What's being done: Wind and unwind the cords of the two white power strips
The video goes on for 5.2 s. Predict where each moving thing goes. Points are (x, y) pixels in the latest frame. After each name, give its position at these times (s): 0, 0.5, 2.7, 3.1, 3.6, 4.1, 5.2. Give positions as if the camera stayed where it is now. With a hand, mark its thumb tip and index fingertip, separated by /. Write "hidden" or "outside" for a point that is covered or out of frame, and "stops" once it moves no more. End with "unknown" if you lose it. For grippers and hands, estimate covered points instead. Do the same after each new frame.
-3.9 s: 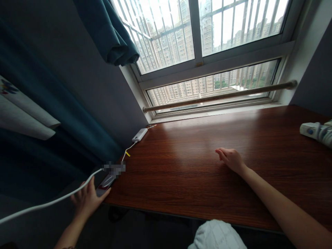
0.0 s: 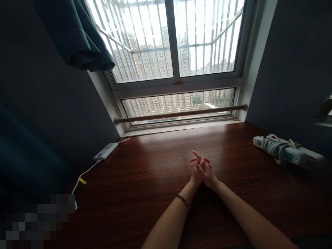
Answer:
white power strip with blue sockets: (278, 149) (278, 149) (179, 111) (191, 108) (188, 110) (178, 107) (191, 124)
right hand: (197, 165)/(195, 152) (196, 164)/(194, 152) (186, 125)/(184, 127) (188, 127)/(192, 120) (193, 129)/(192, 125) (199, 118)/(200, 117) (251, 104)/(230, 109)

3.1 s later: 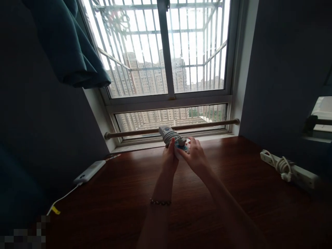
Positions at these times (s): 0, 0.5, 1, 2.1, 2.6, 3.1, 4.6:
white power strip with blue sockets: (174, 140) (172, 144) (161, 143) (180, 152) (173, 148) (176, 147) (179, 156)
left hand: (174, 138)/(179, 138) (173, 138)/(178, 139) (153, 140)/(172, 139) unknown
right hand: (179, 148)/(184, 140) (184, 150)/(183, 146) (191, 139)/(191, 136) (239, 127)/(220, 130) (187, 146)/(189, 136) (183, 152)/(188, 135) (184, 153)/(185, 143)

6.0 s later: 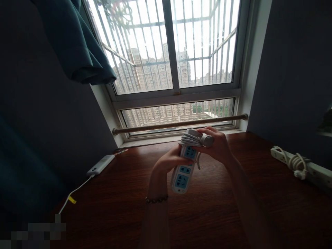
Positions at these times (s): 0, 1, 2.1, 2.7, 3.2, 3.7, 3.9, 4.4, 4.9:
white power strip with blue sockets: (186, 162) (183, 169) (188, 182) (182, 172) (184, 172) (185, 174) (185, 176) (190, 173) (205, 189)
left hand: (194, 163)/(195, 149) (195, 159)/(195, 150) (189, 147)/(187, 142) (164, 132)/(164, 135) (175, 132)/(172, 134) (177, 133)/(174, 134) (182, 135)/(178, 134) (199, 146)/(187, 137) (203, 151)/(194, 137)
right hand: (195, 147)/(195, 132) (195, 147)/(194, 139) (192, 149)/(195, 148) (218, 125)/(218, 127) (242, 119)/(229, 114) (191, 148)/(194, 151) (193, 144)/(200, 148) (198, 138)/(200, 125) (200, 147)/(198, 123)

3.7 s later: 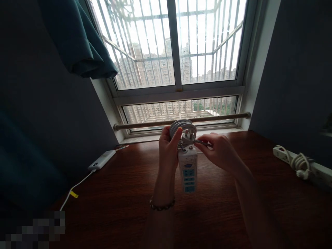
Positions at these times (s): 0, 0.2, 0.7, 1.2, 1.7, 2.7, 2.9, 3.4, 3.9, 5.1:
white power strip with blue sockets: (189, 171) (189, 173) (193, 170) (210, 186) (202, 194) (206, 200) (197, 193) (194, 180) (205, 161) (165, 162)
left hand: (181, 129)/(178, 131) (186, 131)/(181, 130) (203, 143)/(191, 134) (208, 148)/(198, 134) (200, 144)/(192, 130) (202, 147)/(198, 136) (191, 141)/(189, 132) (184, 129)/(182, 130) (209, 155)/(186, 133) (173, 165)/(173, 157)
right hand: (195, 145)/(197, 148) (196, 141)/(204, 145) (202, 135)/(205, 122) (204, 144)/(202, 119) (234, 129)/(201, 132) unknown

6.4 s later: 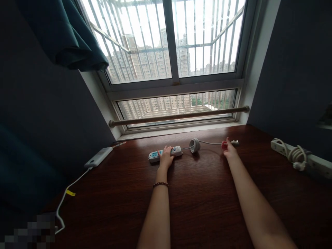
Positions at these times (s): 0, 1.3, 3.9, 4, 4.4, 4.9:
wide off-white power strip: (301, 158) (301, 158) (297, 151) (286, 155) (207, 177) (200, 176)
left hand: (174, 155)/(174, 148) (177, 155)/(174, 146) (187, 176)/(189, 175) (189, 175)/(190, 175) (193, 176)/(193, 165) (202, 187)/(190, 165)
right hand: (226, 136)/(226, 142) (233, 139)/(226, 139) (281, 144)/(299, 149) unknown

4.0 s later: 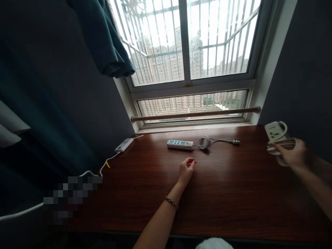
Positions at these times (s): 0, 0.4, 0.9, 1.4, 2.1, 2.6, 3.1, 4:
wide off-white power strip: (276, 149) (203, 154) (200, 153) (198, 154) (201, 153) (204, 157) (202, 163) (201, 165)
left hand: (195, 161)/(195, 161) (198, 161)/(198, 154) (205, 169)/(196, 154) (200, 168)/(196, 155) (199, 169)/(200, 158) (199, 172)/(204, 161) (194, 159)/(202, 160) (194, 158)/(203, 162)

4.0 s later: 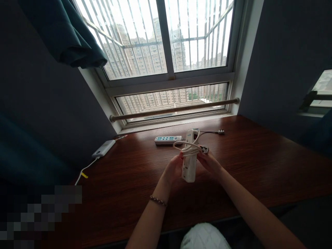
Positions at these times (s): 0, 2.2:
wide off-white power strip: (190, 157) (187, 170)

